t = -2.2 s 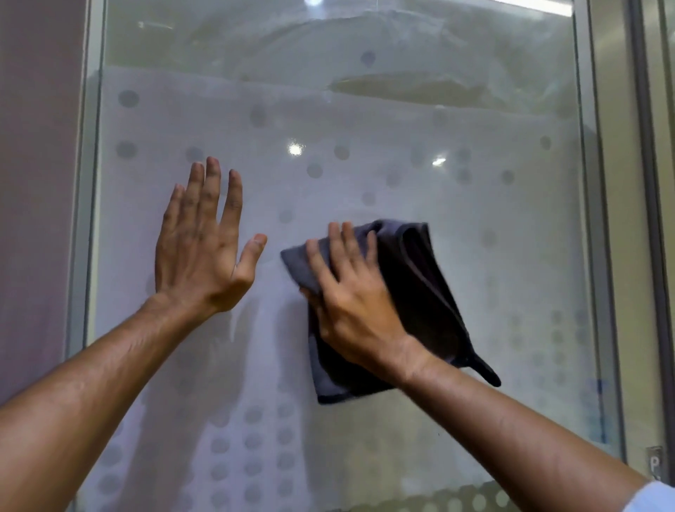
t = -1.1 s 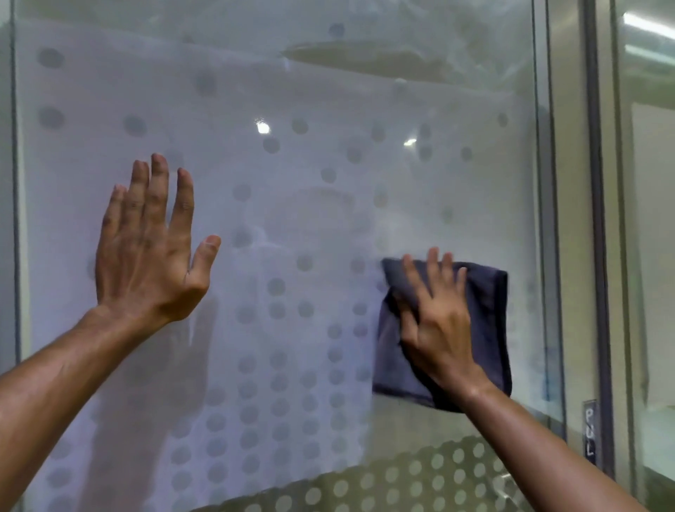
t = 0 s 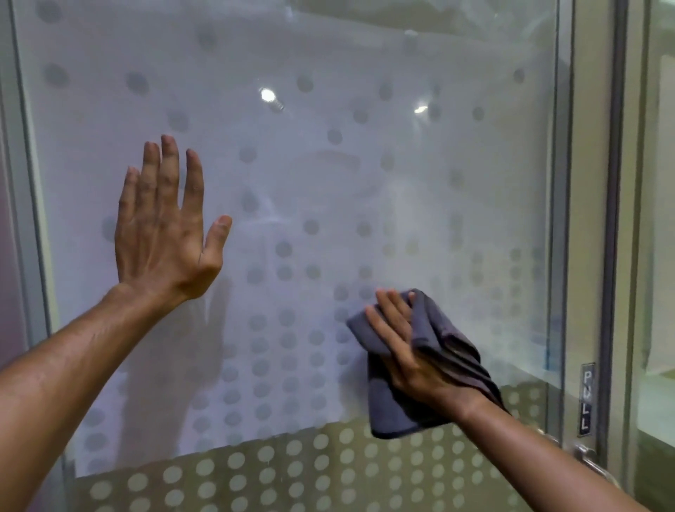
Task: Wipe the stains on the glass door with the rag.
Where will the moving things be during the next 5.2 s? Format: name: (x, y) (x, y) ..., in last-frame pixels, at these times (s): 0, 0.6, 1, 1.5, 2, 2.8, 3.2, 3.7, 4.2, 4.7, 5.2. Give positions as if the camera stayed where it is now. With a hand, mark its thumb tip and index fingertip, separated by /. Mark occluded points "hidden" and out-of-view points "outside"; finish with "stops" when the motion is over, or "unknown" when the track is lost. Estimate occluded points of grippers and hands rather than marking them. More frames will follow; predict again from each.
dark gray rag: (424, 365) (427, 393) (359, 332) (364, 333) (361, 336) (361, 339) (344, 327) (345, 327) (366, 301) (320, 250) (438, 266)
left hand: (224, 215)/(186, 145) (223, 223)/(188, 153) stops
right hand: (388, 339)/(378, 297) (394, 363)/(387, 316) (313, 309)/(308, 264) (320, 296)/(332, 259) (326, 305)/(336, 262) (352, 293)/(341, 261) (303, 291)/(323, 251) (318, 279)/(320, 255) (345, 248)/(345, 222) (294, 203)/(291, 173) (428, 205)/(438, 182)

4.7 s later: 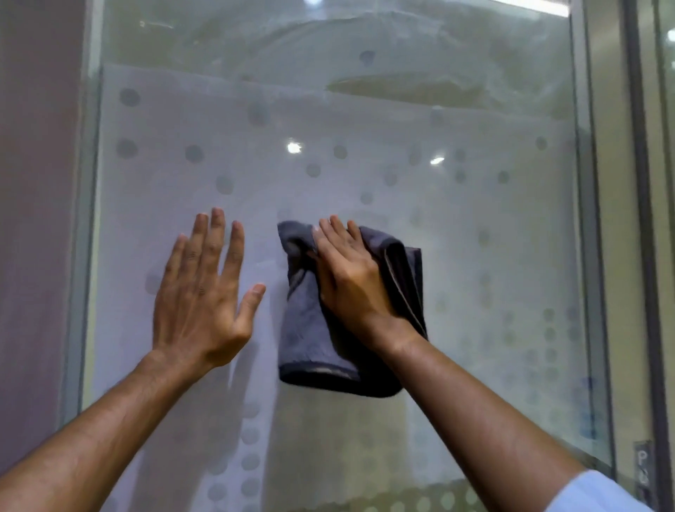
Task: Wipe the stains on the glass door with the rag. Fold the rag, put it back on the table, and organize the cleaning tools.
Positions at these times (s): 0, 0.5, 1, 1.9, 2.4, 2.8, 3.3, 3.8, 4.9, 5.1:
dark gray rag: (351, 308) (470, 328) (378, 263) (359, 343) (363, 348) (359, 348) (381, 382) (509, 478) hidden hidden
left hand: (259, 286)/(234, 219) (259, 285)/(234, 220) (260, 285)/(234, 220) (295, 272)/(277, 267) (299, 271)/(279, 268) (299, 266)/(281, 263) (343, 281)/(325, 276) (459, 354)/(439, 346) outside outside
right hand: (327, 261)/(325, 233) (458, 265)/(468, 243) (351, 218)/(346, 187) (351, 286)/(342, 262) (385, 291)/(405, 260) (379, 288)/(402, 272) (435, 339)/(450, 326) (631, 440)/(626, 451) unknown

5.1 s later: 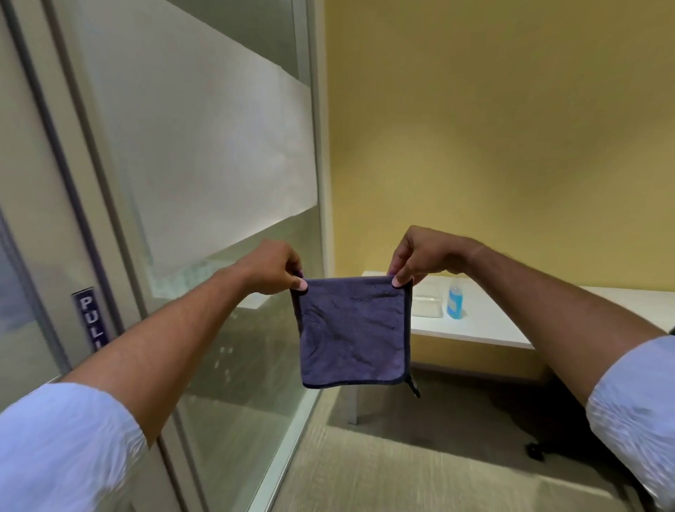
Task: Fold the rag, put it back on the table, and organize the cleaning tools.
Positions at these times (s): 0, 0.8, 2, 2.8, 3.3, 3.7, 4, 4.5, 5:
dark gray rag: (353, 330) (380, 273) (404, 241) (421, 235) (426, 222) (427, 219) (424, 218) (427, 220) (429, 221)
left hand: (306, 286)/(300, 280) (353, 244)/(349, 243) (386, 226)/(384, 223) (409, 220)/(409, 218) (422, 206)/(425, 204) (425, 204)/(425, 202) (423, 203)/(423, 201) (423, 206)/(424, 197) (424, 205)/(422, 203)
right hand: (398, 283)/(393, 278) (412, 245)/(411, 243) (427, 227)/(422, 225) (440, 219)/(427, 221) (433, 205)/(430, 199) (431, 204)/(431, 204) (427, 201)/(426, 205) (428, 208)/(426, 202) (429, 208)/(431, 198)

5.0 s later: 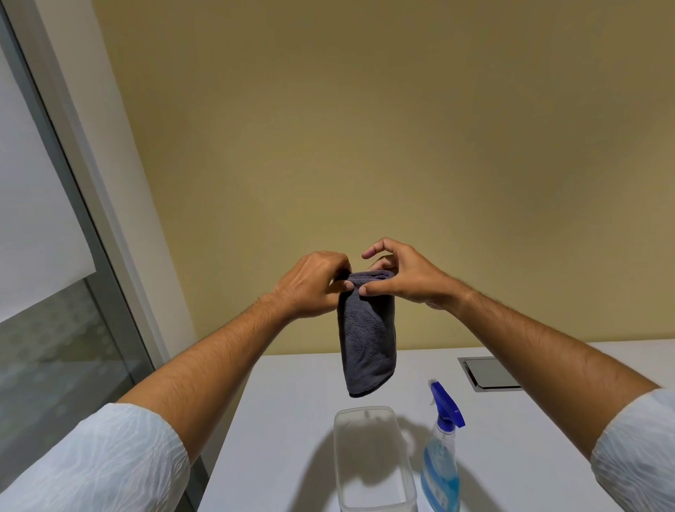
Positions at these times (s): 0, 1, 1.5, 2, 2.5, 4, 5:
dark gray rag: (367, 333) (369, 320) (376, 346) (367, 350) (348, 376) (364, 429) (358, 425)
left hand: (348, 282)/(344, 275) (314, 299)/(310, 291) (336, 322)/(333, 314) (326, 330)/(321, 325) (319, 361)/(315, 357) (342, 419)/(341, 419) (357, 441)/(342, 398)
right hand: (363, 294)/(365, 260) (391, 319)/(391, 314) (392, 332)/(391, 327) (396, 338)/(397, 334) (372, 363)/(381, 360) (383, 417)/(389, 419) (363, 428)/(385, 394)

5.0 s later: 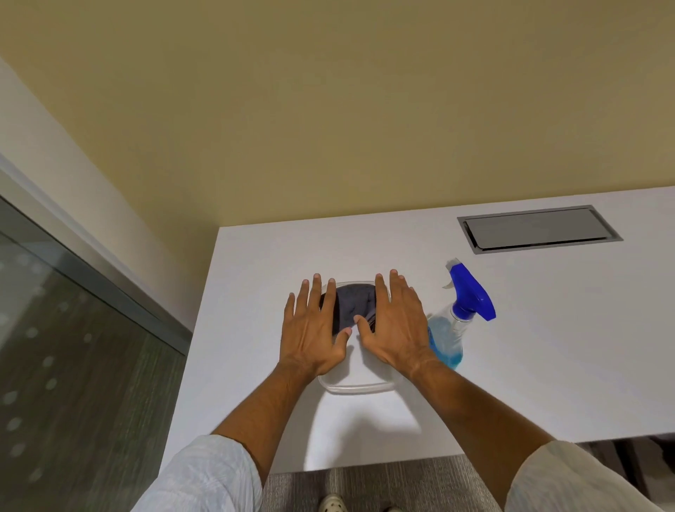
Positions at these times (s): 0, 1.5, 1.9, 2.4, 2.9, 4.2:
blue spray bottle: (454, 322) (449, 327) (455, 304) (396, 295) (357, 338) (359, 349)
left hand: (349, 327)/(328, 280) (427, 327)/(431, 310) (433, 312)/(438, 290) (376, 318)/(371, 297) (347, 358)/(337, 339) (356, 377)/(300, 320)
right hand: (355, 312)/(382, 272) (440, 349)/(461, 338) (451, 329)/(470, 307) (401, 329)/(404, 297) (368, 361)/(364, 330) (366, 373)/(378, 310)

